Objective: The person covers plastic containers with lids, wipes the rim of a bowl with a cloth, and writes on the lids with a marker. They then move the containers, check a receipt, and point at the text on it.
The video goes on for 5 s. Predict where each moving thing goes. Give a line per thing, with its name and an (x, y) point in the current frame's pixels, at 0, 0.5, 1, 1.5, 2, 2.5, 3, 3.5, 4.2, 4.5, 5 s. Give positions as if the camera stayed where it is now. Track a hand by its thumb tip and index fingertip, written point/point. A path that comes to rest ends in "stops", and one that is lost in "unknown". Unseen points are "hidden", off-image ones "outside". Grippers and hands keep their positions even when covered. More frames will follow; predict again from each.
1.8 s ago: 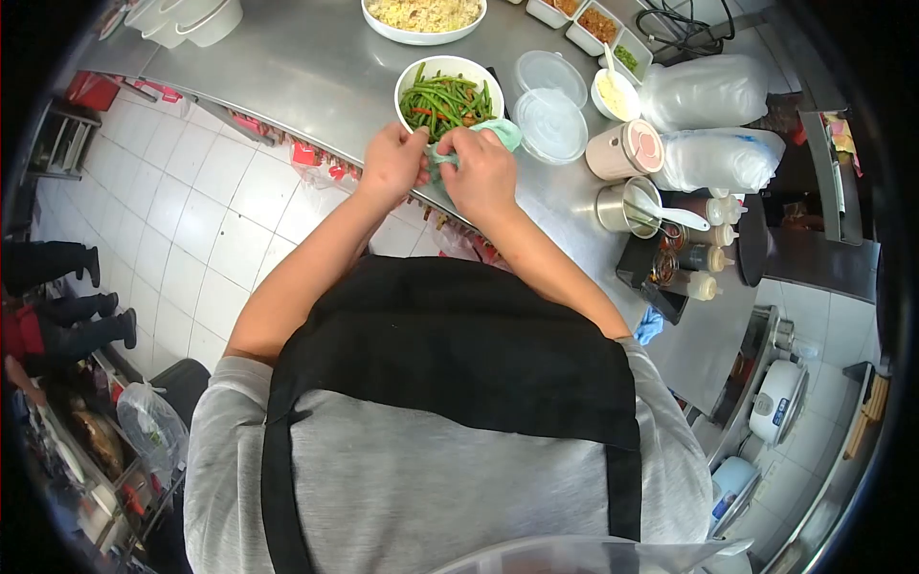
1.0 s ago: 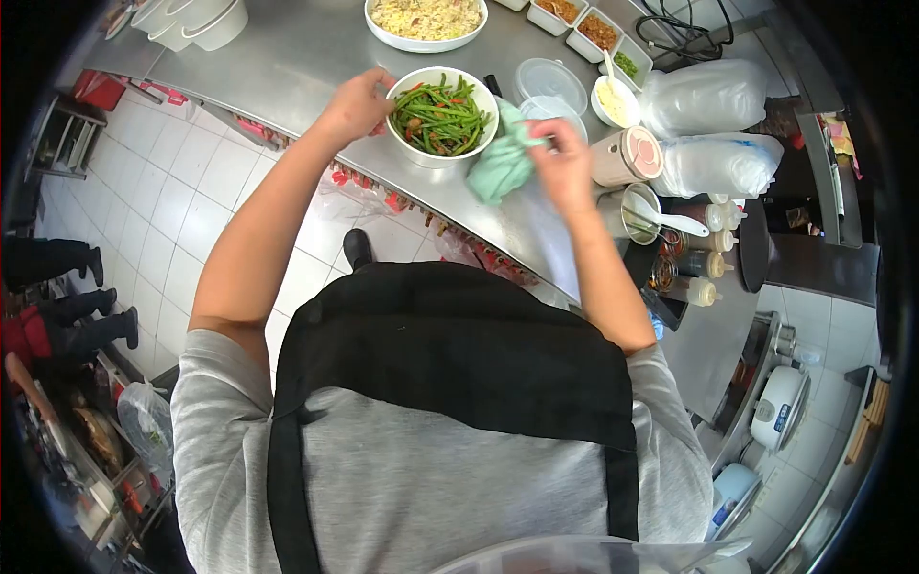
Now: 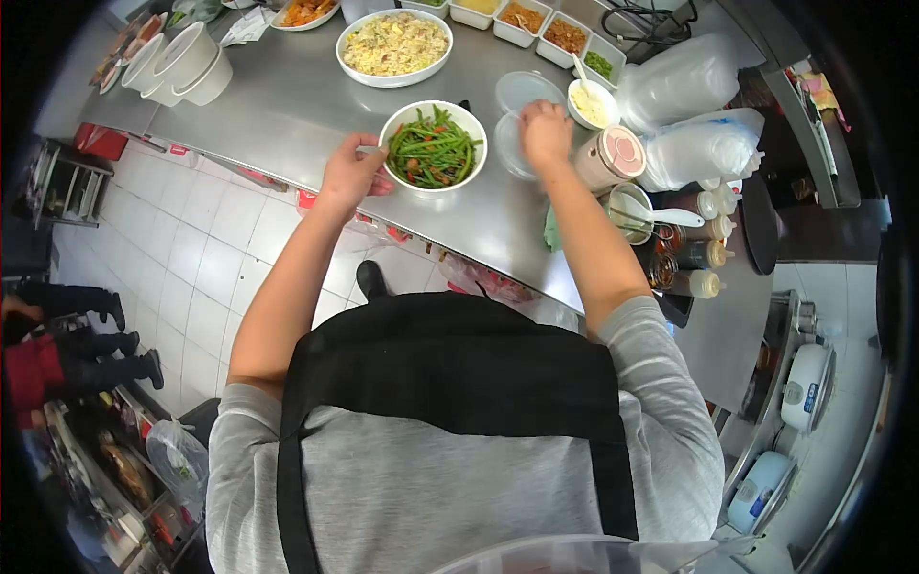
white takeaway bowl of green beans: (432, 148) (431, 168) (434, 153) (430, 155) (428, 147) (431, 144) (433, 159) (431, 164) stops
clear round plastic lid: (526, 95) (424, 101) (434, 144) (429, 147) (428, 141) (430, 138) (432, 154) (430, 159) (433, 167) (441, 159) (441, 159)
left hand: (385, 149)/(382, 145) (388, 95)/(377, 72) (388, 144)/(382, 126) (382, 146)/(378, 126) (383, 132)/(388, 111) (405, 104)/(403, 105) (418, 114)/(420, 115) (422, 117)/(427, 111) (434, 123)/(437, 120) (404, 129)/(398, 91) (460, 215)/(483, 142)
right hand: (523, 123)/(526, 110) (463, 111)/(481, 95) (480, 133)/(484, 126) (475, 143)/(480, 128) (471, 122)/(468, 109) (454, 104)/(447, 96) (446, 116)/(439, 112) (446, 121)/(441, 112) (454, 133)/(460, 129) (458, 150)/(479, 111) (742, 230)/(743, 223)

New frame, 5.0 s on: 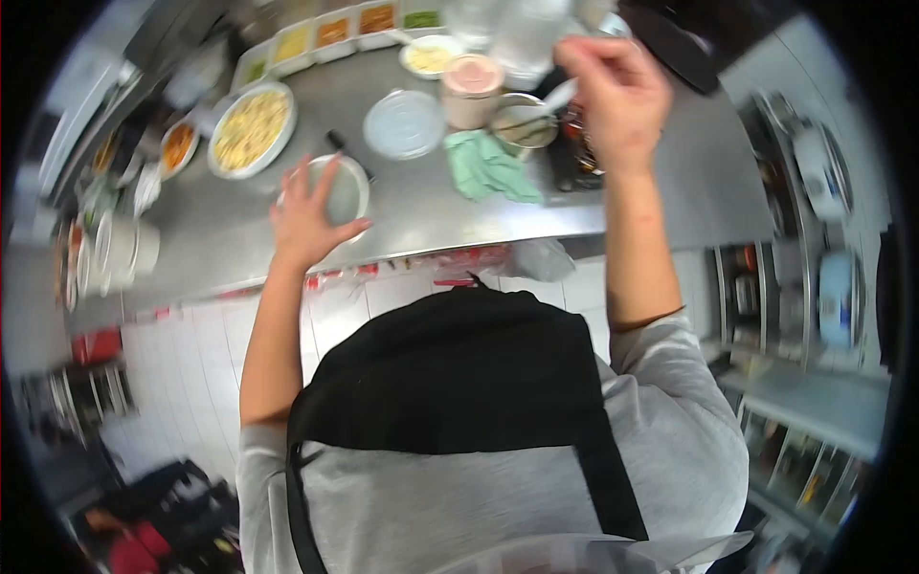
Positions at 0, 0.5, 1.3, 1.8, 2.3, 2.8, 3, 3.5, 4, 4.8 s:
white takeaway bowl of green beans: (336, 195) (336, 195) (336, 195) (336, 195) (336, 195) (336, 195) (336, 195) (269, 227) (252, 213) (269, 222)
clear round plastic lid: (332, 192) (332, 192) (332, 192) (332, 192) (332, 192) (332, 192) (332, 192) (266, 227) (251, 213) (268, 218)
strip of clear tape: hidden hidden (717, 243) (687, 261) (323, 197) (279, 219) hidden hidden hidden hidden
black marker: (346, 152) (346, 152) (346, 152) (346, 152) (346, 152) (346, 152) (346, 152) (346, 152) (383, 147) (300, 147)
black marker cap: hidden hidden hidden hidden hidden hidden hidden hidden (310, 200) (325, 252)
left hand: (363, 228)/(338, 160) (354, 185)/(310, 122) (663, 139)/(659, 150) (711, 169)/(707, 164) (238, 243)/(214, 270) (256, 251)/(232, 256) (244, 258)/(231, 255) (246, 252)/(238, 247) (325, 200)/(288, 176) (339, 252)/(321, 256)
right hand: (570, 49)/(568, 42) (671, 133)/(670, 128) (727, 259)/(734, 243) (684, 266)/(687, 251) (421, 148)/(408, 118) (314, 184)/(312, 160) (289, 183)/(296, 167) (312, 184)/(307, 156) (328, 134)/(322, 110) (242, 170)/(253, 178)

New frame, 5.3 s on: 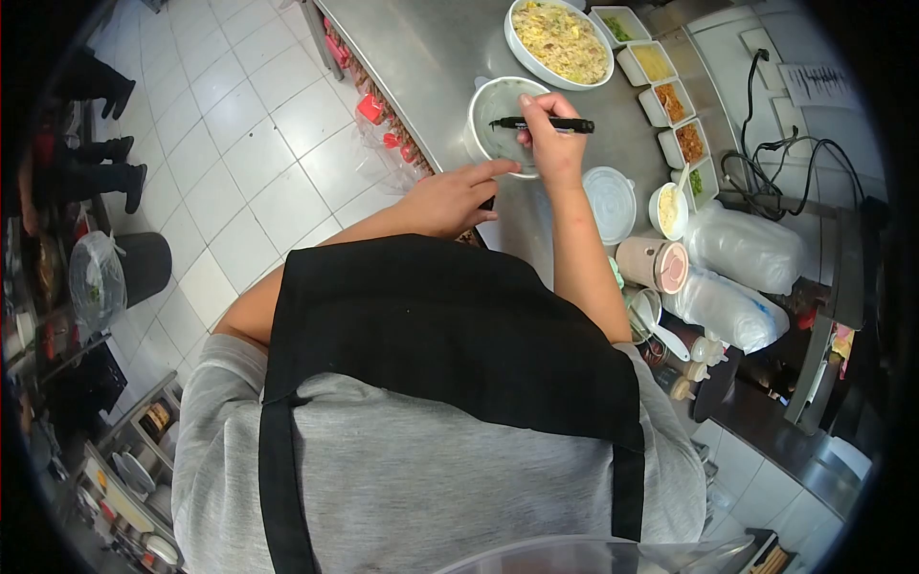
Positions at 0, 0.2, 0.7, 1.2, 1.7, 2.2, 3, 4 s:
white takeaway bowl of green beans: (511, 129) (512, 129) (517, 128) (518, 127) (518, 128) (519, 128) (548, 127) outside
clear round plastic lid: (514, 128) (515, 128) (519, 127) (520, 126) (520, 126) (521, 127) (549, 124) outside
black marker: (543, 123) (543, 127) (556, 122) (561, 123) (567, 124) (572, 123) (540, 225) (551, 173)
black marker cap: (487, 202) (486, 202) (487, 201) (487, 202) (487, 203) (487, 204) (516, 212) hidden
left hand: (487, 217)/(478, 203) (488, 217)/(479, 203) (488, 216)/(485, 204) (488, 217)/(486, 205) (487, 217)/(484, 205) (488, 216)/(486, 204) (529, 236)/(521, 211) unknown
right hand: (527, 97)/(531, 113) (526, 99)/(531, 114) (541, 96)/(544, 113) (550, 98)/(551, 116) (559, 96)/(558, 116) (566, 96)/(566, 118) (571, 243)/(593, 241) (625, 80)/(640, 77)

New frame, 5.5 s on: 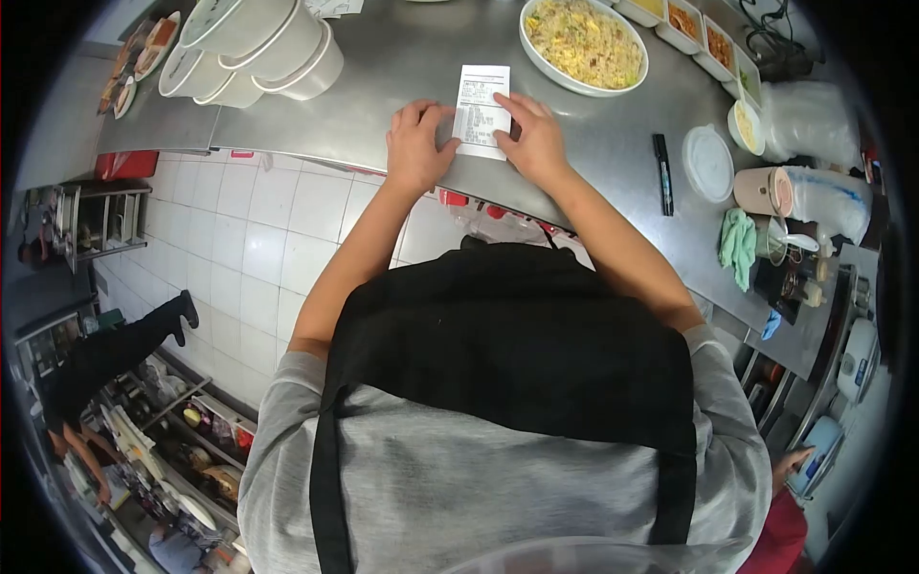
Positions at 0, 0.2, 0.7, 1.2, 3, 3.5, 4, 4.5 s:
left hand: (452, 140)/(451, 110) (451, 143)/(454, 112) (447, 141)/(459, 110) (449, 142)/(465, 114) (450, 142)/(462, 122) (453, 146)/(454, 124) stops
right hand: (503, 131)/(499, 97) (496, 139)/(497, 99) (490, 146)/(500, 99) (490, 146)/(501, 99) unknown

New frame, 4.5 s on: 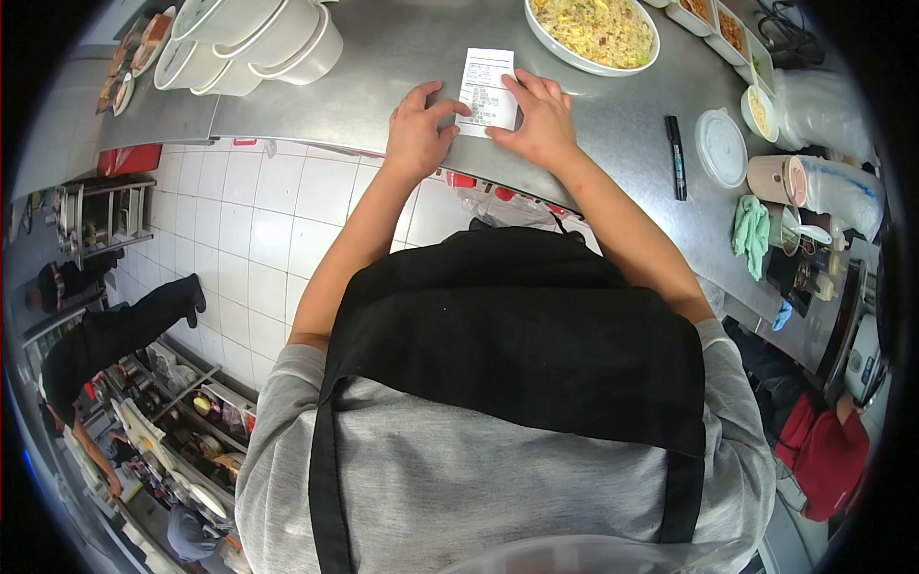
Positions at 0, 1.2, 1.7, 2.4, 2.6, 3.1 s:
white paper receipt: (487, 92) (484, 91) (482, 92) (487, 92) (488, 92) (476, 131)
left hand: (451, 128)/(462, 110) (450, 138)/(434, 105) (312, 80)/(292, 71) (453, 128)/(461, 118) (436, 119)/(427, 104) (466, 117)/(465, 102)
right hand: (494, 131)/(508, 80) (496, 130)/(506, 78) (495, 131)/(505, 78) (495, 130)/(509, 78) (498, 130)/(505, 78) (814, 209)/(826, 203)

